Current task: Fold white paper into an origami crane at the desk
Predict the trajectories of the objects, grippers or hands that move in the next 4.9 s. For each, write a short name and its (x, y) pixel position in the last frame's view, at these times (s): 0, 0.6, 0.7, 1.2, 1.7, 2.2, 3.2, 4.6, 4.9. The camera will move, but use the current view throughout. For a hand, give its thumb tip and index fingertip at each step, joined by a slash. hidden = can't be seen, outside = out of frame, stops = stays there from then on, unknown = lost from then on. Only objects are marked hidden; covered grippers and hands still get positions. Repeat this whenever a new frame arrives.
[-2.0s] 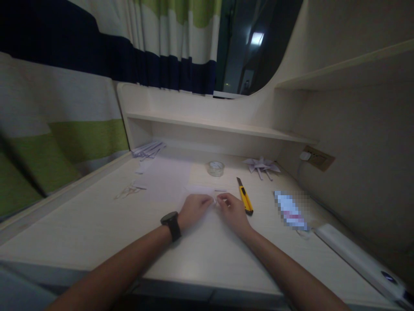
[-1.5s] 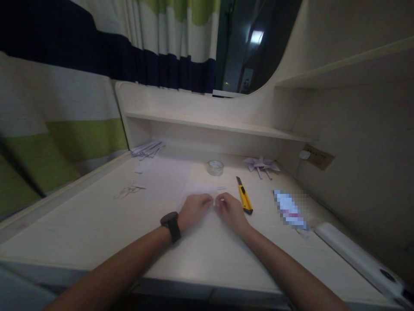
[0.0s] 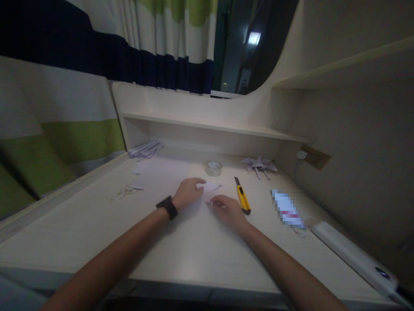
white paper sheet with cut corners (pinwheel): (199, 195) (194, 202) (193, 205) (185, 220) (187, 209) (195, 205) (199, 206) (198, 201) (199, 199)
left hand: (203, 188)/(206, 183) (203, 187)/(210, 184) (201, 189)/(207, 185) (185, 203)/(195, 198) (192, 193)/(194, 192) (197, 193)/(196, 196) (201, 195)/(199, 192) (206, 203)/(205, 199) (203, 206)/(206, 195)
right hand: (215, 206)/(211, 203) (212, 210)/(209, 207) (212, 210)/(209, 207) (213, 215)/(211, 210) (211, 223)/(205, 211) (213, 212)/(209, 202) (214, 206)/(213, 204) (211, 214)/(206, 211) (212, 214)/(207, 211)

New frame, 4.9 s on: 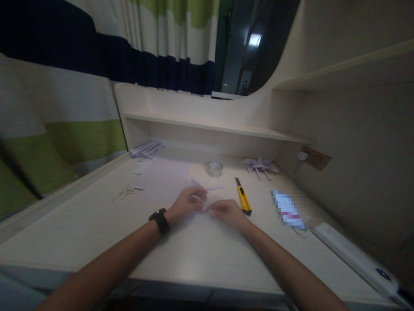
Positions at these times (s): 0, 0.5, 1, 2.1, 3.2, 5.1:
white paper sheet with cut corners (pinwheel): (200, 200) (199, 197) (199, 197) (200, 195) (201, 195) (206, 208)
left hand: (204, 206)/(207, 195) (206, 209)/(204, 203) (208, 208)/(203, 205) (207, 211)/(205, 207) (209, 214)/(207, 211) (205, 193)/(206, 201)

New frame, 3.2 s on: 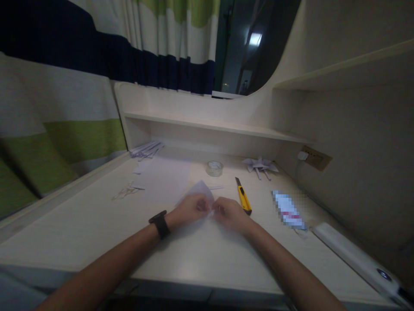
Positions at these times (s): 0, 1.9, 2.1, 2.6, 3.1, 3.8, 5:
white paper sheet with cut corners (pinwheel): (201, 194) (206, 208) (207, 209) (209, 205) stops
left hand: (209, 213)/(207, 211) (205, 193)/(206, 201) (208, 199)/(208, 199) (211, 202)/(210, 191) (211, 203)/(209, 192) (210, 204)/(210, 192) (207, 202)/(206, 190)
right hand: (217, 216)/(214, 212) (216, 211)/(215, 207) (216, 210)/(215, 206) (214, 212)/(213, 208) (214, 212)/(212, 208) (213, 211)/(214, 208) (210, 210)/(211, 200)

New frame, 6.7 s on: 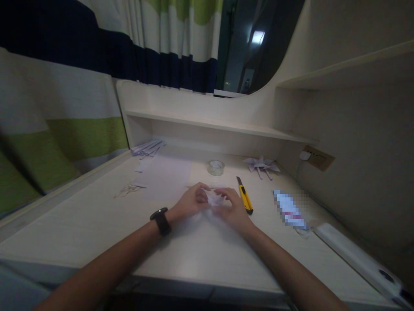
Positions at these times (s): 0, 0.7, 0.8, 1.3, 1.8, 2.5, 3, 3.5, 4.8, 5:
white paper sheet with cut corners (pinwheel): (212, 202) (205, 217) (205, 217) (204, 225) (202, 225) (204, 223) (204, 217) (202, 217) (204, 211) (206, 208)
left hand: (212, 207)/(210, 192) (213, 219)/(211, 200) (212, 219)/(214, 200) (204, 220)/(221, 202) (209, 220)/(224, 204) (210, 220)/(225, 198) (203, 190)/(206, 183) (197, 203)/(202, 196) (207, 198)/(207, 197) (207, 196)/(208, 195)
right hand: (213, 208)/(215, 193) (212, 220)/(209, 203) (212, 220)/(210, 203) (209, 222)/(208, 214) (207, 220)/(211, 217) (208, 221)/(212, 214) (210, 220)/(214, 216) (211, 223)/(212, 219) (211, 215)/(209, 213) (213, 211)/(210, 209)

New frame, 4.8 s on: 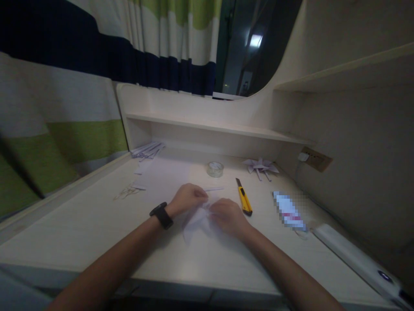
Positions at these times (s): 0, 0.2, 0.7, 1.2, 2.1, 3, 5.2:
white paper sheet with cut corners (pinwheel): (203, 213) (205, 210) (206, 209) (206, 208) (207, 205) (209, 205) (215, 193)
left hand: (206, 199)/(207, 199) (207, 198)/(207, 196) (208, 201)/(209, 197) (209, 199)/(209, 196) (208, 199)/(211, 190) (210, 200)/(212, 193) (210, 187)/(212, 192)
right hand: (211, 217)/(208, 215) (212, 213)/(210, 211) (213, 212)/(210, 210) (212, 211)/(210, 208) (214, 208)/(212, 206) (215, 208)/(214, 207) (224, 194)/(227, 187)

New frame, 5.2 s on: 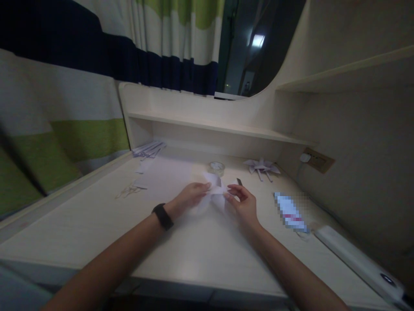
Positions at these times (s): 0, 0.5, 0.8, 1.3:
left hand: (212, 186)/(213, 192) (214, 204)/(222, 193) (211, 201)/(220, 188) (213, 197)/(221, 188)

